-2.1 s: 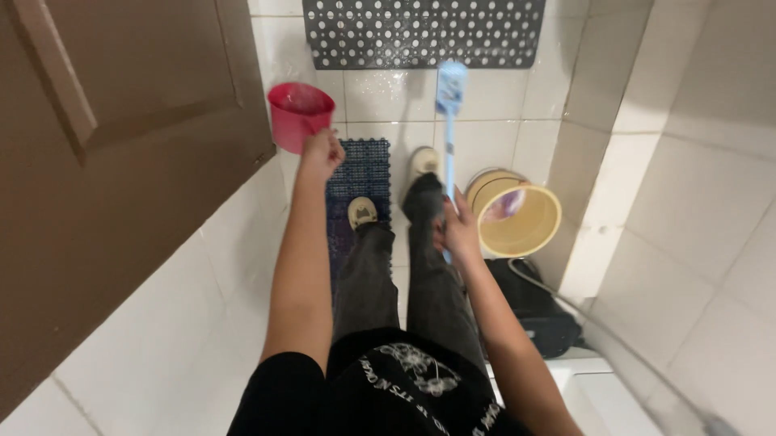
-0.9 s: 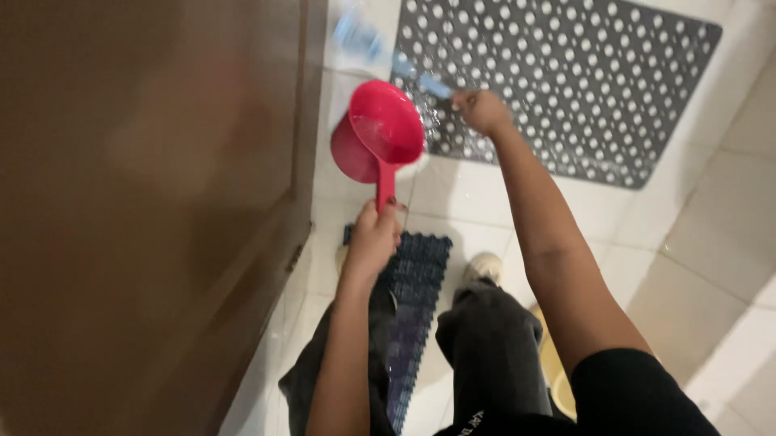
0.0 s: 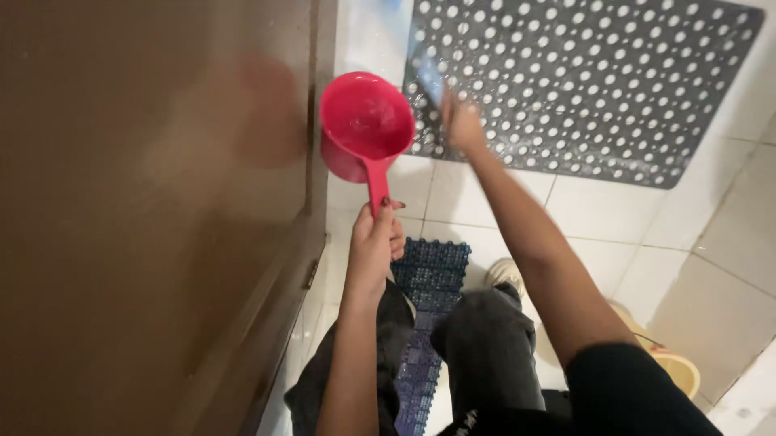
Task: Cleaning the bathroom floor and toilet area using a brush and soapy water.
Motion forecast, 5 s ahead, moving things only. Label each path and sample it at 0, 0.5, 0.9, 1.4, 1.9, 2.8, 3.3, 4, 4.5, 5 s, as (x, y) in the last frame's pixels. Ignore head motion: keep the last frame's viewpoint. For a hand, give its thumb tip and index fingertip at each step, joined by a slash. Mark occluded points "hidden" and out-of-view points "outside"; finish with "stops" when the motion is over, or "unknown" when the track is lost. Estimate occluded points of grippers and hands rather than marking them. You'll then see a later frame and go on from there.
red plastic water dipper: (366, 130) (383, 137) (412, 116) (432, 134) (432, 259) (699, 374) hidden (765, 292) outside outside
light blue long-handled brush: (420, 63) (423, 99) (529, 25) (472, 146) (601, 332) outside outside outside outside outside
left hand: (388, 205)/(402, 211) (402, 200)/(413, 204) (427, 191)/(438, 195) (445, 213)/(454, 217) (434, 360)/(442, 360) outside outside (675, 375)/(692, 394) outside outside
right hand: (449, 106)/(449, 106) (465, 146)/(471, 161) (527, 48)/(519, 60) (501, 196)/(495, 195) (640, 414)/(613, 398) outside outside outside outside outside

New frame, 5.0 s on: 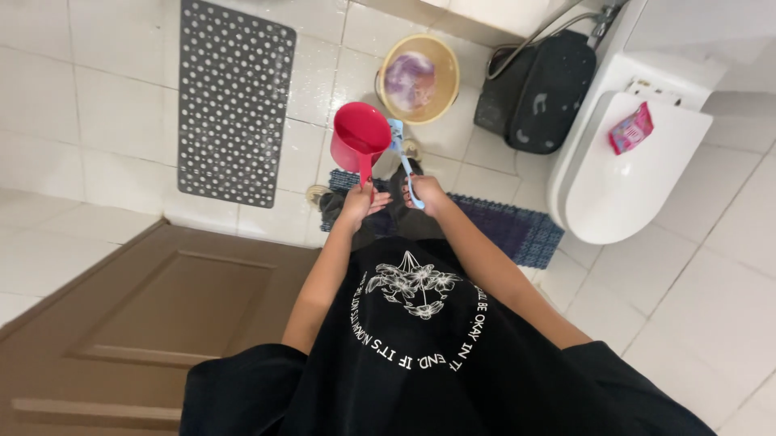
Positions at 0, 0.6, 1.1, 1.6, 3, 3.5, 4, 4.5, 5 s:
red plastic water dipper: (361, 138) (397, 138) (403, 129) (406, 85) (425, 79) (345, 110) (252, 161) (82, 100) outside
light blue long-handled brush: (405, 161) (457, 126) (466, 134) (476, 127) (484, 117) (458, 92) (324, 109) (175, 127) (90, 104)
left hand: (369, 179)/(377, 189) (402, 166)/(408, 180) (400, 164)/(407, 174) (407, 120)/(406, 120) (406, 101)/(403, 112) (369, 136)/(375, 145) (271, 158)/(273, 164) (153, 119)/(139, 111) (67, 131)/(42, 128)
right hand: (409, 176)/(407, 179) (466, 142)/(464, 151) (476, 152)/(473, 162) (487, 161)/(480, 164) (494, 161)/(489, 158) (487, 144)/(484, 144) (362, 133)/(366, 133) (213, 160)/(223, 162) (126, 130)/(147, 131)

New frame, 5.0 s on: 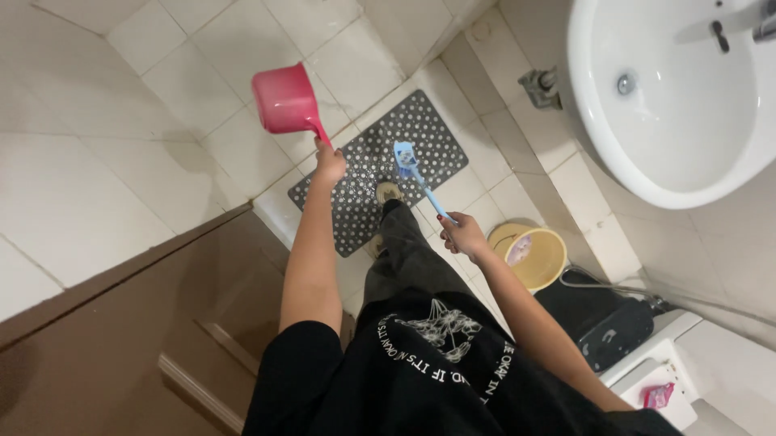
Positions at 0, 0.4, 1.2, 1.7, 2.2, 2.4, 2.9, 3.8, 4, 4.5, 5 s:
red plastic water dipper: (287, 101) (262, 140) (170, 91) (150, 52) (150, 22) (150, 13) (163, 9) (127, 1) (106, 6) (97, 27) (152, 69)
light blue long-handled brush: (422, 182) (406, 156) (287, 119) (217, 61) outside outside outside (239, 15) outside (215, 31) (307, 41)
left hand: (337, 150)/(319, 135) (289, 153)/(292, 158) (197, 113)/(204, 110) (178, 77)/(187, 75) (180, 52)/(188, 50) (178, 46)/(186, 45) (189, 42)/(197, 42) (163, 38)/(170, 36) (153, 40)/(155, 37) (152, 55)/(148, 52) (193, 100)/(191, 96)
right hand: (439, 218)/(437, 220) (416, 177)/(421, 190) (309, 132)/(313, 132) (249, 69)/(253, 69) (299, 22)/(296, 19) outside (326, 20)/(329, 23) (272, 32)/(270, 27) (285, 16)/(286, 12) (238, 51)/(239, 51) (315, 72)/(318, 75)

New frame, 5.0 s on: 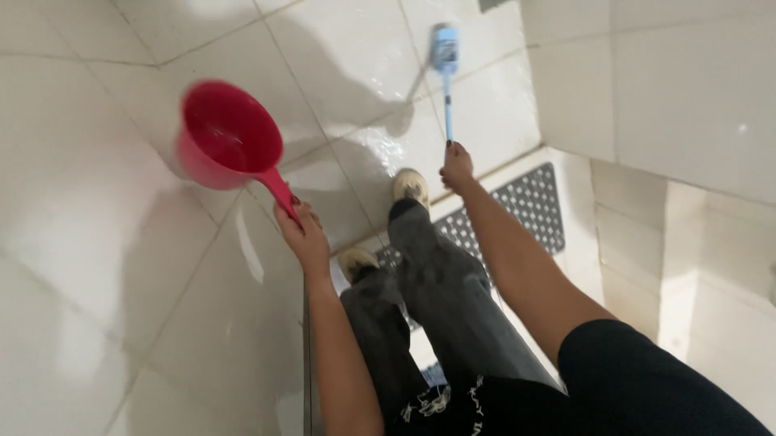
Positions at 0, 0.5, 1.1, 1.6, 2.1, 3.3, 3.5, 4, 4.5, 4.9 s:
red plastic water dipper: (229, 137) (334, 218) (380, 145) (369, 136) (360, 142) (402, 351) (466, 380) outside outside outside
light blue long-handled brush: (447, 91) (541, 184) (469, 121) (456, 78) (483, 79) (611, 370) (639, 410) outside outside outside
left hand: (299, 205)/(291, 191) (369, 277)/(372, 276) (407, 217)/(408, 215) (403, 206)/(400, 197) (393, 213)/(392, 211) (410, 382)/(403, 381) (456, 405)/(453, 419) outside outside outside
right hand: (449, 143)/(445, 141) (550, 236)/(535, 247) (459, 173)/(473, 174) (450, 105)/(447, 123) (465, 106)/(457, 126) (580, 424)/outside outside outside outside outside

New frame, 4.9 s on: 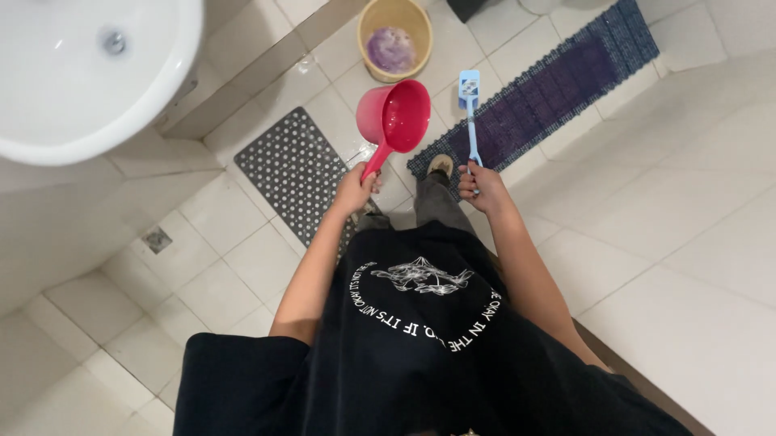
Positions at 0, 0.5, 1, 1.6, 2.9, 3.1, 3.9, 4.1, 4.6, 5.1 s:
red plastic water dipper: (393, 117) (490, 43) (556, 5) outside outside outside outside outside outside outside
light blue long-handled brush: (470, 119) (496, 112) (535, 80) outside outside outside outside outside outside outside
left hand: (375, 171)/(377, 172) (428, 124)/(421, 125) (456, 87)/(461, 105) (469, 24)/(481, 32) outside/(515, 1) (488, 4)/(495, 4) outside outside outside outside
right hand: (470, 162)/(463, 170) (510, 141)/(503, 151) (563, 109)/(550, 128) outside outside outside outside outside outside outside

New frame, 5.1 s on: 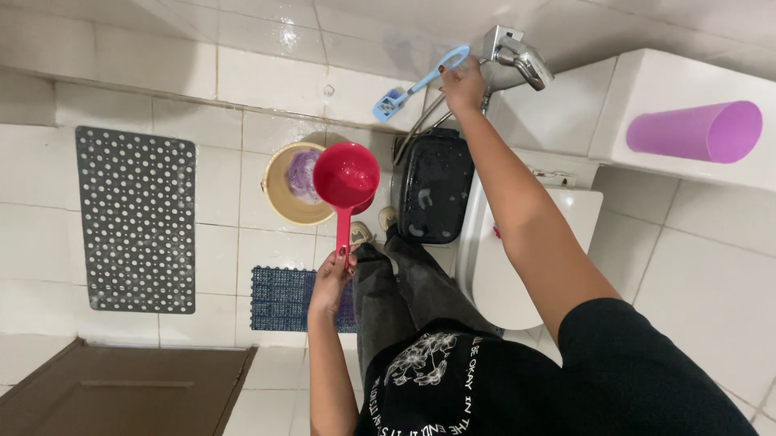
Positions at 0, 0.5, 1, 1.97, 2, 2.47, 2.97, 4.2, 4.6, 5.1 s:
red plastic water dipper: (346, 179) (361, 182) (378, 175) (268, 111) (267, 111) (241, 129) (241, 129) hidden hidden hidden
light blue long-handled brush: (420, 85) (398, 109) (398, 109) (398, 109) (398, 109) (398, 109) (398, 109) hidden hidden hidden
yellow plastic bucket: (299, 183) (299, 183) (299, 183) (304, 177) (304, 178) (310, 183) (316, 263) (277, 427) (275, 421) (333, 372)
purple cloth: (302, 174) (302, 174) (302, 174) (302, 174) (302, 174) (302, 174) (351, 224) hidden (289, 193) (346, 318)
left hand: (342, 252)/(353, 249) (353, 246)/(363, 244) (385, 234)/(392, 231) (310, 214)/(296, 226) (309, 214)/(293, 224) (303, 220)/(290, 214) (324, 320)/(306, 308) outside outside (318, 415)/(302, 394)
right hand: (442, 67)/(465, 55) (429, 138)/(439, 121) (385, 199)/(375, 213) (319, 106)/(320, 106) (317, 106)/(317, 103) (310, 152)/(301, 140) (340, 265)/(319, 236) unknown

